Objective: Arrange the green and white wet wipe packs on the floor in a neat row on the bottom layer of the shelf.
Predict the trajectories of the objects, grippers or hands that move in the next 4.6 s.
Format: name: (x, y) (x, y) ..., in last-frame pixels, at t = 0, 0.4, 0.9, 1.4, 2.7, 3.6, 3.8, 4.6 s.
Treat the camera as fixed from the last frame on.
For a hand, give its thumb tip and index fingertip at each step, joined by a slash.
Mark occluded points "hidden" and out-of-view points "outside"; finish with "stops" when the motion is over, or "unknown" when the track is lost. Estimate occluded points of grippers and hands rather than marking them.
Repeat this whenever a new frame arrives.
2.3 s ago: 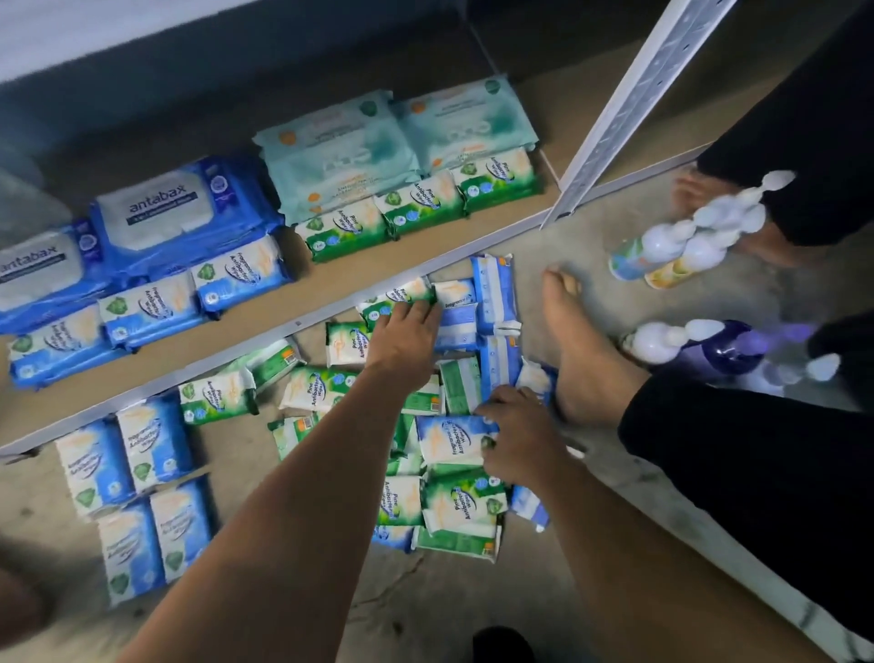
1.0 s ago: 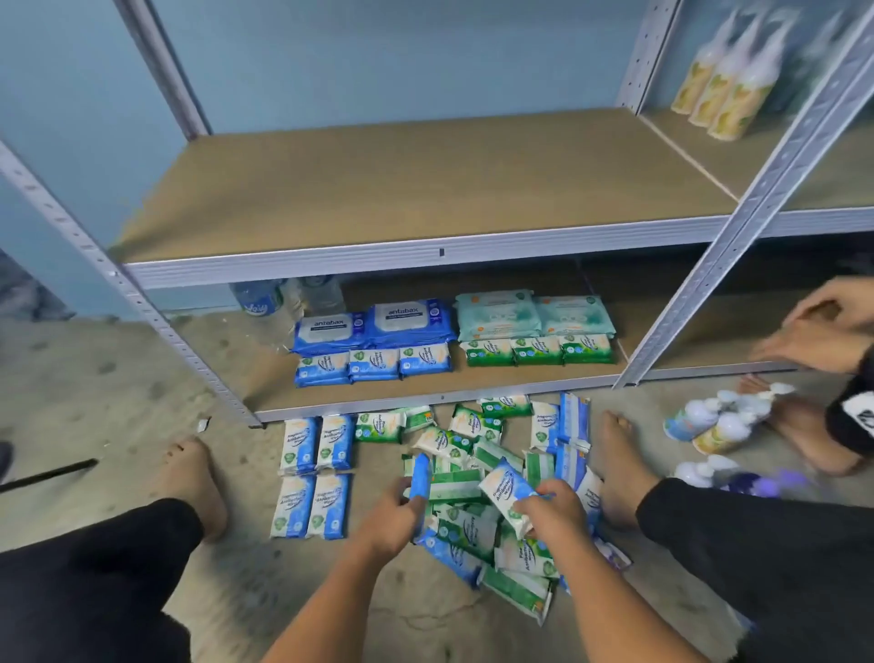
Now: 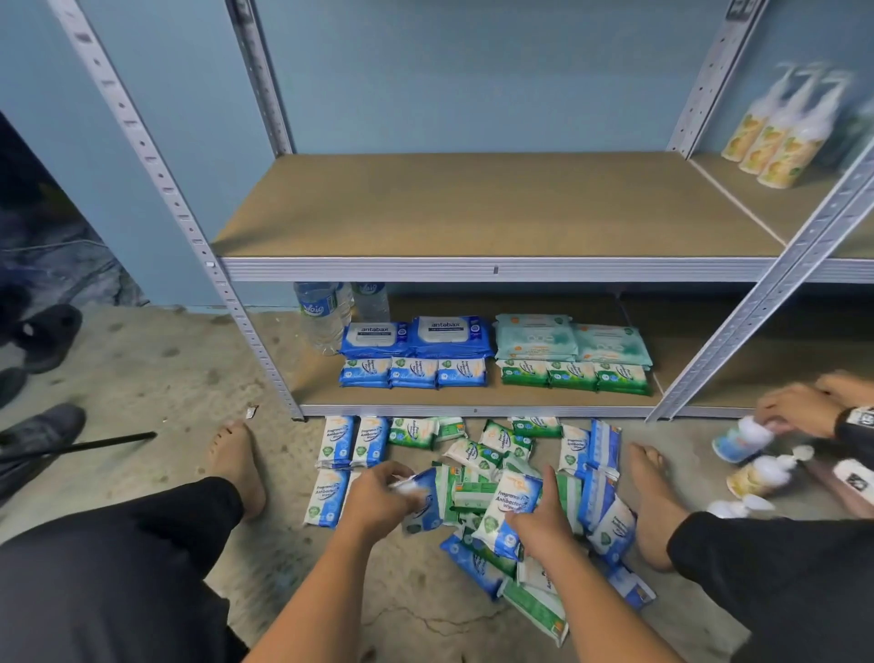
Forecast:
blue and white wipe pack: (422, 499) (382, 497) (321, 481) (327, 489) stops
blue and white wipe pack: (509, 510) (453, 499) (381, 496) (362, 506) (352, 498) stops
blue and white wipe pack: (613, 530) (613, 530) (613, 530) (613, 530) (613, 530) (627, 518) (628, 518) (621, 532)
green and white wipe pack: (449, 428) (449, 428) (449, 428) (449, 428) (457, 429) (484, 442) stops
green and white wipe pack: (412, 432) (412, 432) (412, 432) (412, 432) (411, 436) (460, 464) (467, 468) (479, 466)
left hand: (423, 502)/(413, 480) (382, 466)/(388, 456) (323, 482)/(311, 451) (325, 490)/(316, 461) (454, 444)/(441, 419) (519, 483)/(517, 456) (521, 500)/(522, 477) (588, 450)/(566, 444)
right hand: (510, 516)/(540, 463) (459, 504)/(467, 465) (383, 492)/(388, 451) (366, 495)/(368, 465) (482, 465)/(491, 438) (608, 516)/(611, 511) (619, 530)/(612, 516) (618, 438)/(623, 448)

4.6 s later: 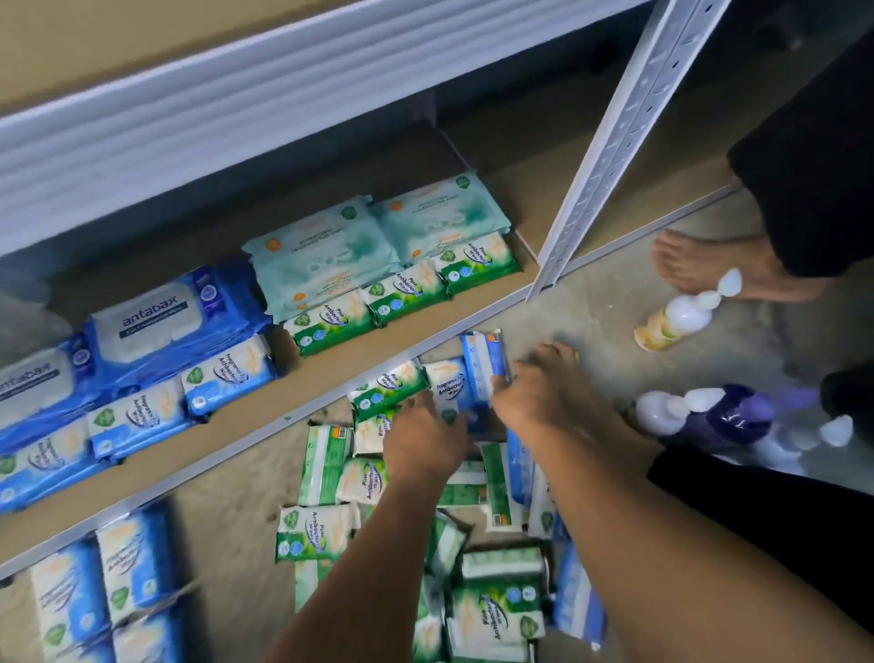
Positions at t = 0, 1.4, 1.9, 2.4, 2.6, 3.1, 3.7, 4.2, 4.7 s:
blue and white wipe pack: (449, 388) (281, 538) outside (165, 658) (162, 598) (199, 523) (204, 518) (195, 520) (195, 520)
blue and white wipe pack: (485, 364) (403, 505) (357, 615) (283, 612) (279, 561) (247, 497) stops
left hand: (465, 409)/(435, 403) (290, 619)/(230, 555) outside outside/(86, 631) (143, 617)/(97, 565) (189, 533)/(161, 496) (173, 526)/(173, 505) (231, 534)/(241, 510) (396, 623)/(397, 579)
right hand: (498, 370)/(510, 374) (404, 487)/(363, 520) (335, 660)/(356, 560) (252, 643)/(265, 557) (247, 576)/(266, 510) (227, 506)/(226, 464) (237, 496)/(260, 441) (343, 489)/(350, 475) (592, 588)/(598, 585)

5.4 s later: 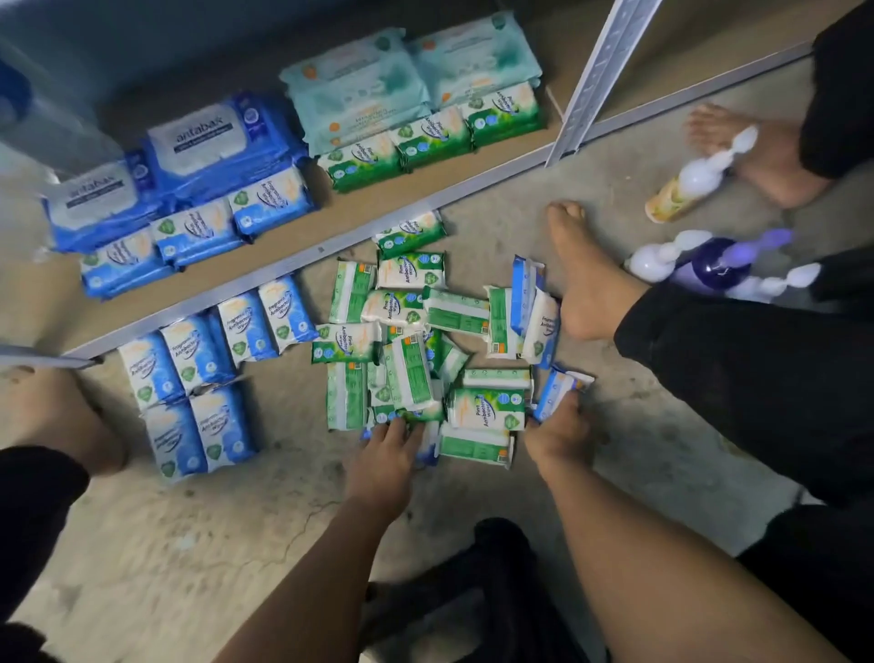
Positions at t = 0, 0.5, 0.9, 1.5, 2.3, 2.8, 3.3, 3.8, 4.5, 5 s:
blue and white wipe pack: (418, 443) (426, 449) (390, 422) (307, 448) (242, 403) (220, 335) (250, 329) (251, 327) (242, 329) (242, 329)
blue and white wipe pack: (559, 392) (554, 396) (515, 370) (419, 406) (324, 380) (288, 307) stops
left hand: (394, 483)/(410, 433) (410, 465)/(416, 429) (396, 457)/(370, 413) (295, 445)/(271, 431) (227, 419)/(183, 372) (212, 333)/(173, 298) (240, 330)/(206, 301) (236, 333)/(219, 312) (356, 330)/(369, 320) (509, 299)/(504, 304)
right hand: (524, 418)/(566, 396) (526, 428)/(563, 401) (511, 405)/(521, 383) (407, 432)/(401, 412) (314, 393)/(317, 343) (279, 307)/(279, 277) (284, 310)/(279, 283) (288, 310)/(285, 289) (534, 346)/(533, 350) (526, 329)/(542, 343)

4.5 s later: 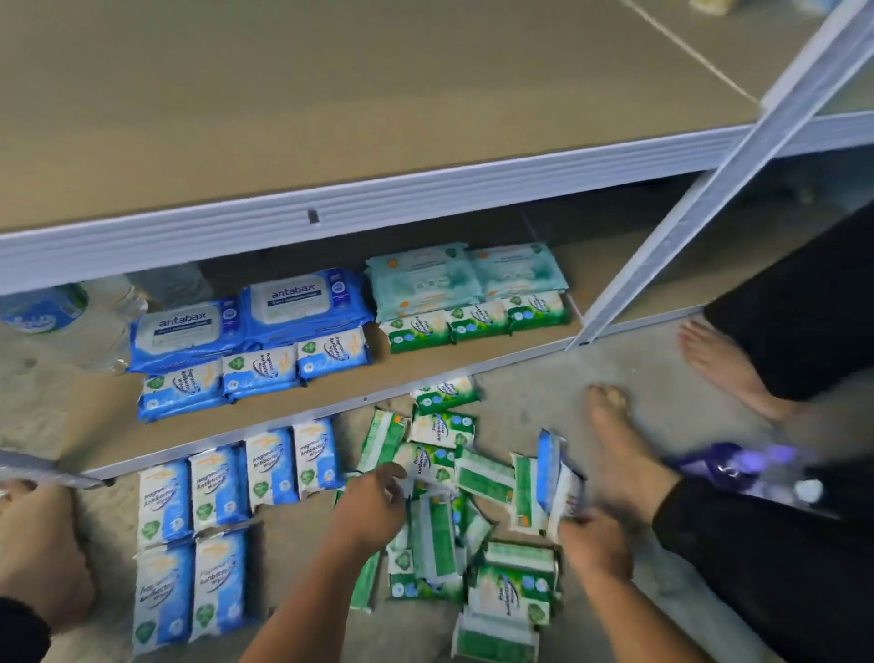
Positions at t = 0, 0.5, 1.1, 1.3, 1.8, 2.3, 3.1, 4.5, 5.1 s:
blue and white wipe pack: (549, 468) (549, 468) (542, 468) (523, 472) (415, 518) (338, 561) (298, 598) (290, 558) (290, 554)
blue and white wipe pack: (567, 500) (564, 495) (569, 509) (560, 512) (504, 492) (445, 539) (396, 587) (340, 545) (333, 537)
left hand: (394, 489)/(407, 479) (540, 473)/(533, 477) (545, 471)/(532, 468) (524, 476)/(519, 470) (403, 532)/(413, 499) (378, 577)/(335, 542) (286, 618)/(272, 546) (268, 558)/(269, 518) (257, 552)/(261, 508)
right hand: (565, 527)/(563, 531) (553, 505)/(567, 522) (561, 528)/(571, 536) (553, 531)/(566, 544) (503, 537)/(525, 527) (435, 578)/(442, 568) (393, 622)/(403, 544) (342, 549)/(329, 508) (332, 543)/(325, 497)

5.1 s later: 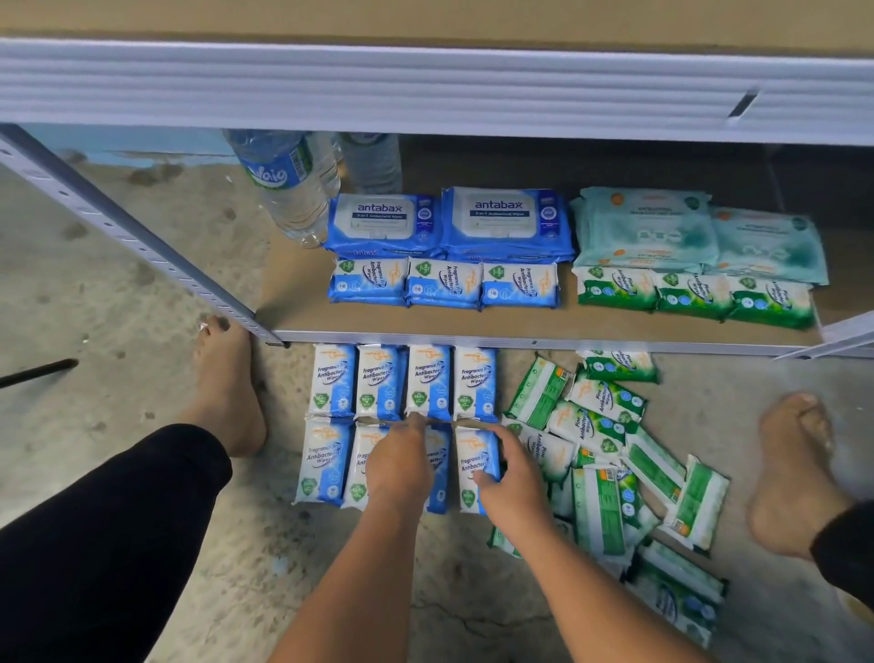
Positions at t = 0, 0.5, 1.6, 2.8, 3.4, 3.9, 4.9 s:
green and white wipe pack: (538, 391) (538, 391) (538, 391) (552, 379) (591, 424) (593, 435) (604, 444)
green and white wipe pack: (619, 365) (619, 365) (619, 365) (597, 374) (634, 442) (644, 445) (702, 472)
green and white wipe pack: (542, 448) (542, 448) (542, 448) hidden (519, 460) (548, 495) (548, 495)
left hand: (410, 456)/(417, 416) (425, 457)/(418, 418) (438, 455)/(421, 416) (572, 432)/(549, 376) (589, 482)/(592, 428) (595, 458)/(568, 419) (584, 459)/(576, 413)
right hand: (480, 474)/(484, 429) (471, 467)/(491, 421) (483, 471)/(493, 423) (609, 401)/(608, 345) (651, 465)/(650, 427) (663, 476)/(658, 438) (697, 524)/(718, 458)

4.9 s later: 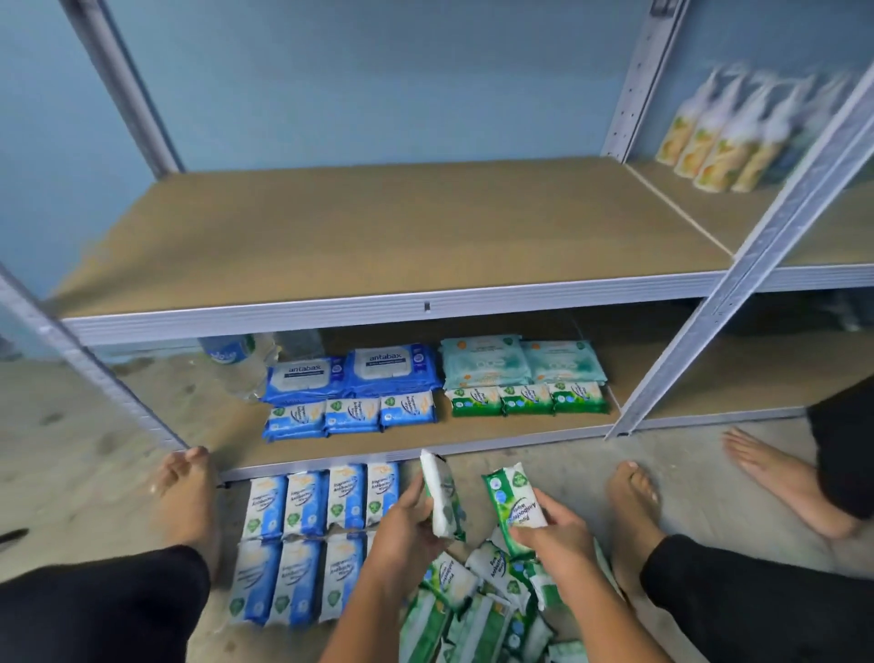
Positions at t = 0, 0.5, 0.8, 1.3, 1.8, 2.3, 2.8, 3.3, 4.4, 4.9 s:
green and white wipe pack: (442, 495) (446, 523) (445, 523) (455, 491) (452, 479) (456, 474) (455, 469) (455, 473) (455, 473) hidden
green and white wipe pack: (515, 507) (543, 549) (542, 562) (514, 495) (494, 479) stops
green and white wipe pack: (451, 578) (451, 578) (451, 578) (451, 578) (451, 578) (451, 578) (451, 578) (456, 580) (456, 518) (453, 481)
green and white wipe pack: hidden hidden hidden (516, 555) (516, 555) (516, 555) (516, 555) (511, 541) (513, 522) (525, 494)
left hand: (427, 506)/(426, 479) (428, 493)/(460, 522) (435, 503)/(438, 515) (460, 511)/(443, 462) (456, 500)/(445, 459) (451, 491)/(444, 454) (448, 496)/(442, 470) (431, 570)/(442, 522) (460, 537)/(449, 511) (459, 475)/(456, 471)
right hand: (511, 542)/(524, 495) (551, 530)/(569, 512) (541, 558)/(564, 525) (509, 498)/(527, 467) (492, 486)/(499, 453) (489, 487)/(498, 456) (499, 482)/(505, 461) (499, 567)/(499, 546) (502, 507)/(512, 509) (523, 472)/(516, 471)

